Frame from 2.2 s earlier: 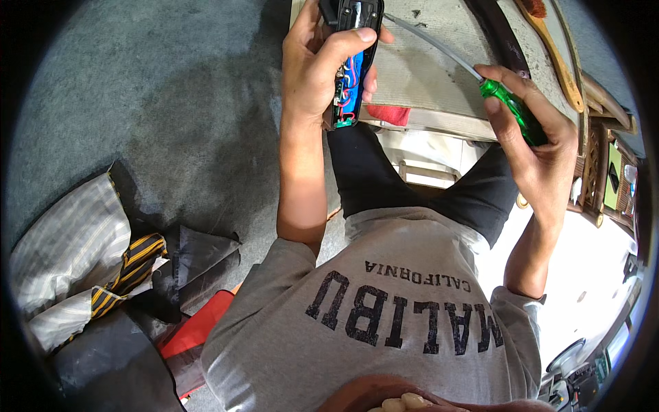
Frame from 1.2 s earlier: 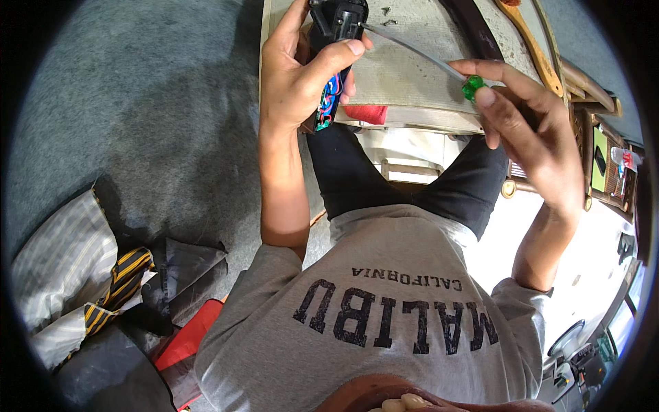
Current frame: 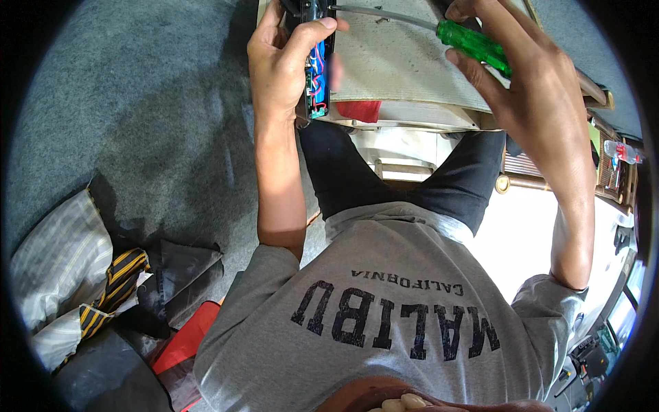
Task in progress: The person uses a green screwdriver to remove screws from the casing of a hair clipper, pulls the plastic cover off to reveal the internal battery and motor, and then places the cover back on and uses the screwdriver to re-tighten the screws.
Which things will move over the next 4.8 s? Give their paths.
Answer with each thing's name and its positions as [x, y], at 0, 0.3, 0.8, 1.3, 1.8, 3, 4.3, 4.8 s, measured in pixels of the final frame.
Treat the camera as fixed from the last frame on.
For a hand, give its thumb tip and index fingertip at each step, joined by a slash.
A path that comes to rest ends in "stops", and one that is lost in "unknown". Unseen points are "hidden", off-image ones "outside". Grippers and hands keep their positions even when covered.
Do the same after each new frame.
black hair clipper: [317, 49] [317, 52] [321, 54] [320, 48] [323, 36] [320, 39] [312, 38] [311, 39]
green-handled screwdriver: [438, 29] [442, 22] [442, 25] [440, 31] [443, 27] [446, 8] outside outside
left hand: [329, 24]/[320, 2] [327, 20]/outside [335, 22]/[323, 4] [337, 27]/[328, 13] [347, 18]/outside [341, 15]/outside [327, 12]/outside [329, 12]/outside
right hand: [461, 71]/[459, 4] [470, 47]/[469, 19] [461, 46]/[462, 4] [467, 47]/[466, 17] [465, 44]/[470, 13] [457, 32]/[468, 15] outside outside

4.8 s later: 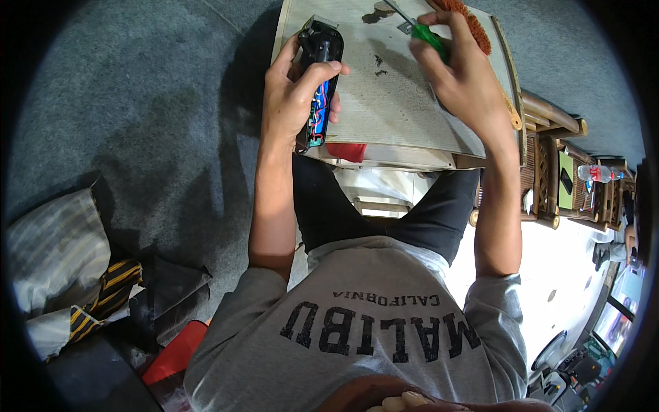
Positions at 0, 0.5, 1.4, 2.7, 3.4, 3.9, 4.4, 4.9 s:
black hair clipper: [319, 84] [318, 84] [323, 84] [329, 84] [334, 89] [325, 91] [322, 87] [323, 86]
green-handled screwdriver: [412, 25] [410, 88] [410, 90] [427, 101] [435, 99] [427, 96] [415, 97] [414, 94]
small black plastic motor cover: [325, 48] [328, 51] [333, 52] [342, 54] [351, 58] [336, 53] stops
left hand: [339, 63]/[331, 47] [340, 67]/[332, 43] [342, 70]/[339, 43] [356, 75]/[341, 33] [360, 79]/[349, 31] [349, 69]/[336, 32] [343, 69]/[332, 38] [347, 67]/[341, 41]
right hand: [415, 51]/[421, 29] [422, 106]/[416, 84] [426, 100]/[413, 89] [452, 88]/[415, 86] [437, 111]/[430, 92] [447, 119]/[433, 93] [435, 118]/[422, 95] [438, 117]/[422, 91]

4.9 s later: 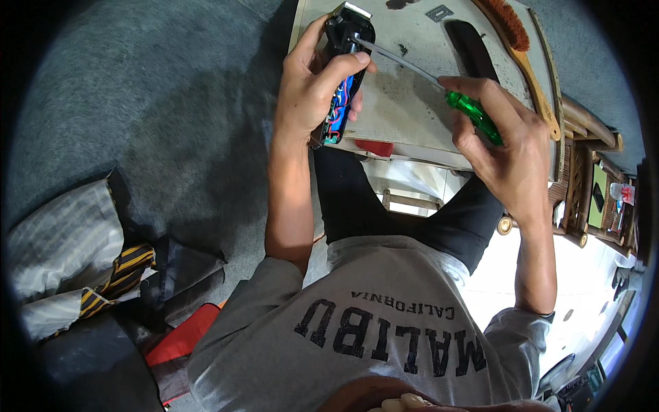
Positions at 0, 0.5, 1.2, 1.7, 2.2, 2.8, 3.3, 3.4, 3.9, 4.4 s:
black hair clipper: [342, 76] [342, 74] [348, 79] [347, 78] [345, 79] [344, 78] [353, 65] [353, 63] [353, 63] [346, 65]
green-handled screwdriver: [443, 90] [443, 89] [465, 96] [455, 85] [454, 74] [453, 72] [463, 64] [463, 67] [466, 62] [398, 28]
small black plastic motor cover: [353, 37] [353, 36] [365, 45] [360, 41] [358, 38] [359, 39] [368, 26] [369, 26] [371, 24] [359, 27]
left hand: [367, 56]/[362, 27] [367, 55]/[361, 25] [378, 70]/[363, 21] [373, 66]/[358, 23] [373, 60]/[358, 24] [376, 58]/[360, 22] [384, 47]/[366, 10] [383, 45]/[367, 10] [385, 44]/[368, 11] [374, 42]/[359, 10]
right hand: [469, 117]/[452, 87] [468, 117]/[452, 91] [485, 85]/[449, 76] [457, 102]/[470, 74] [475, 93]/[480, 64] [478, 92]/[476, 66] [476, 79]/[488, 54] [469, 79]/[486, 53] [479, 70]/[476, 43] [395, 43]/[405, 30]

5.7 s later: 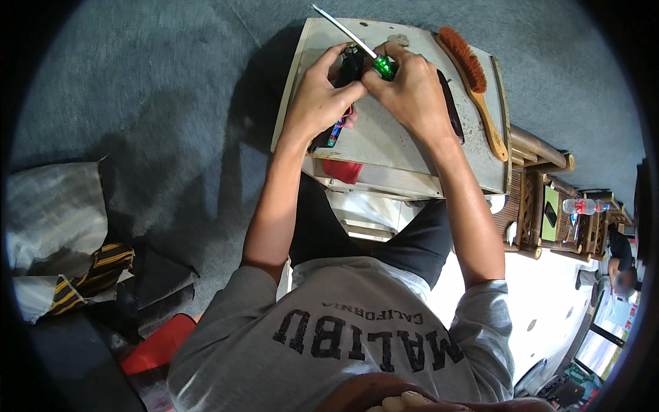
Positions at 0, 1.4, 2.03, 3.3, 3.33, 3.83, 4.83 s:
black hair clipper: [340, 101] [337, 98] [334, 97] [333, 114] stops
green-handled screwdriver: [374, 57] [366, 55] [397, 61] [348, 110] [347, 109] [352, 107] [355, 114]
small black plastic motor cover: [352, 68] [350, 66] [345, 59] [350, 88] [349, 87] [344, 86] [338, 82]
left hand: [365, 87]/[355, 54] [365, 85]/[355, 54] [353, 69]/[346, 58] [336, 71]/[352, 65] [336, 70]/[352, 65] [324, 68]/[345, 70] [321, 67]/[340, 73]
right hand: [370, 74]/[375, 62] [362, 73]/[372, 65] [393, 68]/[407, 62] [348, 118]/[377, 86] [347, 118]/[377, 85] [348, 115]/[356, 73] [350, 120]/[349, 75]

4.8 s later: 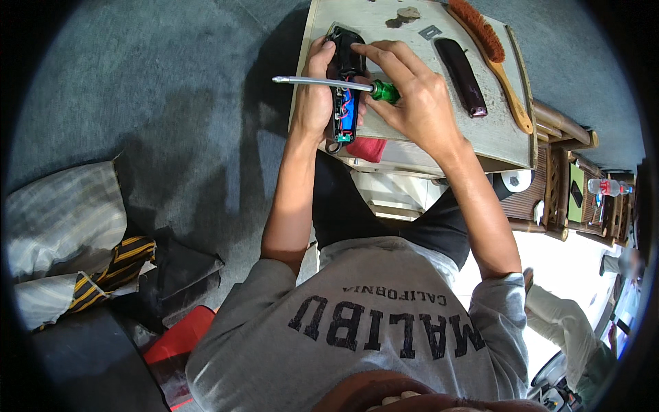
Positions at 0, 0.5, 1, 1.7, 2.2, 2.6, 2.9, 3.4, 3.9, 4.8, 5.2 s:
black hair clipper: [345, 89] [348, 91] [344, 87] [344, 89] [341, 87] [339, 89] [342, 88] [331, 88] stops
green-handled screwdriver: [370, 89] [360, 83] [358, 79] [365, 82] [366, 83] [368, 60] [381, 52] [458, 35] [434, 27] [506, 89] [502, 87]
small black plastic motor cover: [349, 58] [355, 61] [350, 57] [349, 61] [344, 54] [341, 55] [354, 58] [438, 32] [379, 38] stops
left hand: [330, 44]/[351, 49] [340, 46]/[352, 40] [332, 45]/[350, 44] [329, 45]/[350, 42] [316, 46]/[343, 42] [311, 53]/[332, 35] [310, 50]/[335, 37] [339, 58]/[336, 55] [345, 57]/[360, 70] [282, 56]/[327, 43] [270, 64]/[357, 65]
right hand: [366, 96]/[358, 49] [363, 93]/[354, 38] [359, 91]/[357, 40] [370, 91]/[355, 49] [356, 90]/[357, 44] [340, 75]/[369, 64] [350, 70]/[372, 72] [427, 34]/[451, 25] [411, 39]/[432, 22] [487, 93]/[489, 80] [486, 91]/[488, 76]

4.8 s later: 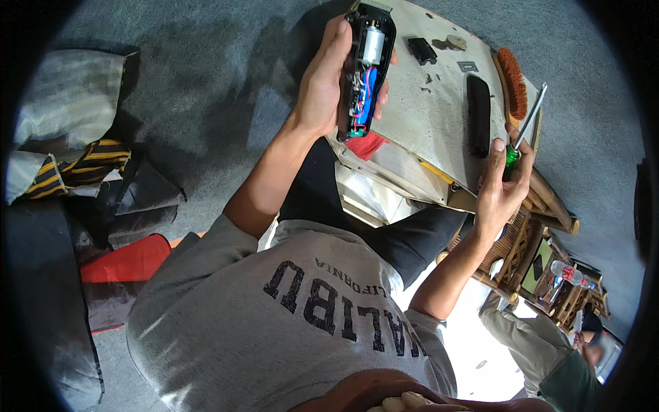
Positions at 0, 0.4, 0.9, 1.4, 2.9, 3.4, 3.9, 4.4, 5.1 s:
black hair clipper: [367, 72] [366, 75] [359, 73] [354, 67] [361, 69] [365, 72] [374, 73] [380, 78] [385, 86]
green-handled screwdriver: [516, 145] [513, 142] [510, 141] [508, 140] [429, 43] [470, 47] [484, 105] [458, 101] [432, 101]
small black plastic motor cover: [422, 50] [422, 50] [422, 50] [422, 50] [421, 51] [433, 32] [445, 67] [415, 70] [404, 61]
left hand: [334, 25]/[378, 33] [320, 27]/[396, 63] [309, 21]/[391, 51] [302, 20]/[384, 46] [336, 24]/[385, 43] [339, 25]/[390, 49] [350, 27]/[396, 57] [363, 35]/[391, 31] [375, 42]/[398, 34]
right hand: [497, 141]/[504, 132] [497, 138]/[504, 127] [492, 138]/[499, 131] [491, 137]/[499, 131] [422, 58]/[439, 56] [439, 44]/[450, 40] [450, 84]/[450, 76] [406, 86]/[425, 79] [392, 84]/[418, 79]

